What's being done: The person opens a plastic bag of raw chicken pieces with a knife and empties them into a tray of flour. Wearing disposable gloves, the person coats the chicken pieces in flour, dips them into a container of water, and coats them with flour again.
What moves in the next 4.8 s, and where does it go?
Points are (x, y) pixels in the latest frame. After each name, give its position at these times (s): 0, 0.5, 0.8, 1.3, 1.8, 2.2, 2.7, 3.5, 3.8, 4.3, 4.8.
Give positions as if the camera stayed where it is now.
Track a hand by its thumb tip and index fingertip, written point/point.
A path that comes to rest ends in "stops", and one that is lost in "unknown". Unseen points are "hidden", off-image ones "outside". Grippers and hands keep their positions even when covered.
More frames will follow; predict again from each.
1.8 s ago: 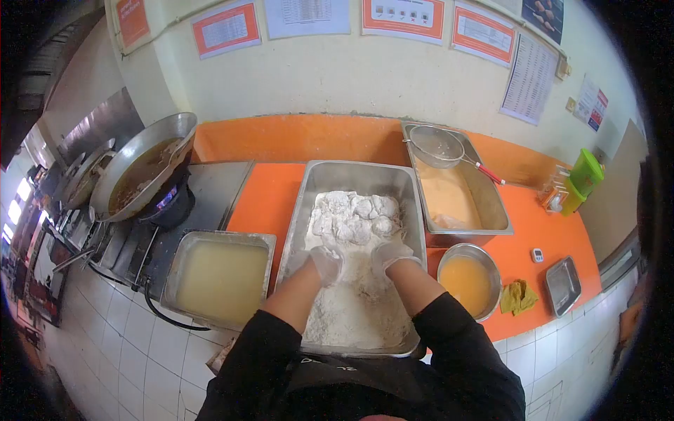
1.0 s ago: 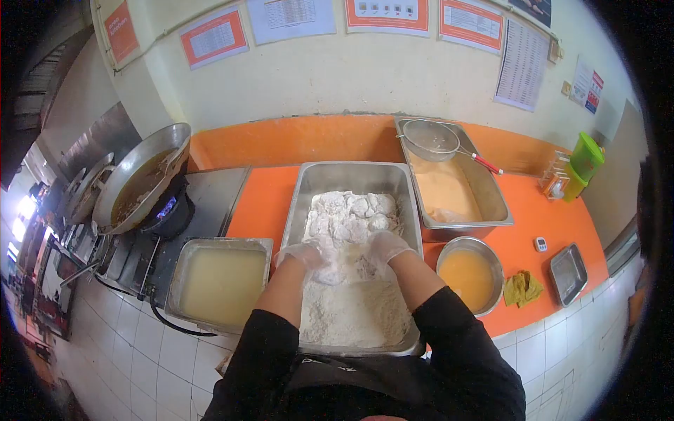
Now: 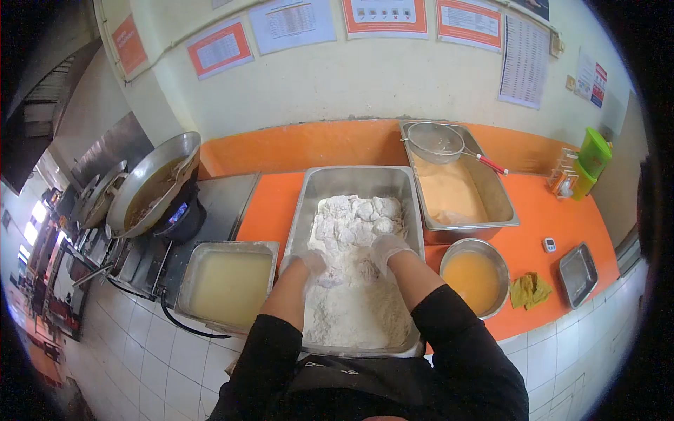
pale pink chicken piece: (330, 276) (334, 266) (340, 263) (334, 266) (327, 268) (288, 275) (206, 284) (228, 302) (215, 301) (207, 278) (210, 262)
dark red chicken piece: (364, 270) hidden hidden hidden (377, 268) (369, 263) (263, 259) (254, 290) (248, 284) (232, 273) (231, 271)
left hand: (319, 271)/(314, 267) (331, 260)/(320, 259) (327, 250)/(329, 247) (366, 280)/(365, 277) (307, 266)/(308, 254) (269, 267)/(270, 264) (188, 282)/(185, 275) (212, 299)/(210, 293) (193, 296)/(195, 296) (185, 267)/(186, 265) (193, 253)/(190, 251)
right hand: (375, 250)/(378, 250) (357, 265)/(368, 261) (368, 251)/(373, 247) (355, 280)/(355, 275) (368, 250)/(371, 247) (355, 246)/(360, 242) (251, 238)/(255, 236) (236, 284)/(241, 281) (234, 274)/(234, 272) (218, 261)/(222, 258) (227, 255)/(234, 252)

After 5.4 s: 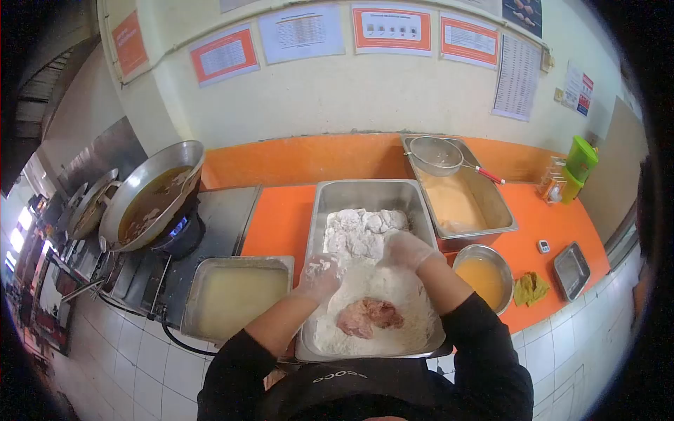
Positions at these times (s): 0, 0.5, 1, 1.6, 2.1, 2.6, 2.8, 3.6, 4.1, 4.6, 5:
small pink chicken piece: (339, 243) (346, 238) (353, 243) (311, 249) (242, 303) hidden hidden hidden hidden (338, 305) (338, 305)
reddish chicken piece: (369, 245) (376, 242) (382, 247) (370, 245) (260, 293) (256, 289) (255, 288) (250, 283) (288, 262) (387, 308) (387, 308)
pale pink chicken piece: hidden hidden hidden hidden hidden hidden hidden hidden hidden (335, 245) (341, 232)
left hand: (341, 271)/(333, 263) (370, 225)/(363, 218) (351, 235)/(348, 230) (295, 254)/(296, 248) (221, 301)/(220, 297) (234, 319)/(234, 315) (239, 315)/(237, 312) (208, 293)/(204, 293) (233, 282)/(230, 279) (340, 260)/(325, 251) (339, 226)/(334, 222)
right hand: (379, 264)/(391, 258) (374, 240)/(379, 238) (376, 243)/(382, 235) (372, 230)/(373, 225) (259, 282)/(262, 277) (256, 304)/(258, 300) (254, 301)/(258, 298) (238, 280)/(239, 279) (282, 260)/(288, 256) (401, 253)/(409, 251) (395, 221)/(395, 222)

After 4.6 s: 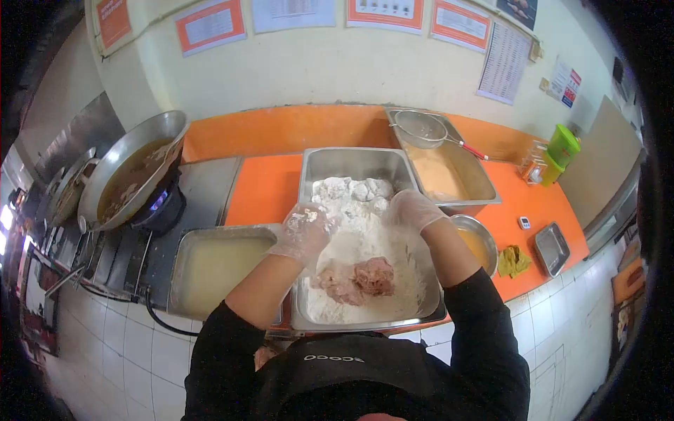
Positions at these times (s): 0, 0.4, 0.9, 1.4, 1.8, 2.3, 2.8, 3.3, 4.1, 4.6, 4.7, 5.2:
pale pink chicken piece: (329, 207) (330, 198) (326, 214) (337, 209) (309, 218) (222, 279) (239, 287) (231, 285) (214, 281) (314, 264) (344, 280) (352, 281)
reddish chicken piece: hidden hidden hidden (383, 202) (383, 217) (370, 213) (239, 269) (238, 267) (236, 265) (354, 259) (372, 278) (376, 276)
left hand: (334, 223)/(318, 214) (328, 192)/(322, 188) (327, 199)/(322, 198) (331, 195)/(325, 193) (296, 207)/(297, 200) (218, 253)/(212, 255) (227, 280)/(225, 274) (221, 280)/(218, 279) (203, 263)/(201, 263) (300, 249)/(296, 246) (330, 266)/(331, 260) (368, 207)/(348, 206)
right hand: (394, 217)/(401, 215) (382, 189)/(381, 190) (371, 199)/(372, 197) (378, 202)/(379, 204) (379, 200)/(380, 201) (372, 210)/(376, 206) (237, 260)/(252, 258) (242, 274)/(245, 271) (249, 257)/(250, 254) (365, 250)/(371, 243) (377, 274)/(381, 266) (364, 251)/(362, 244)

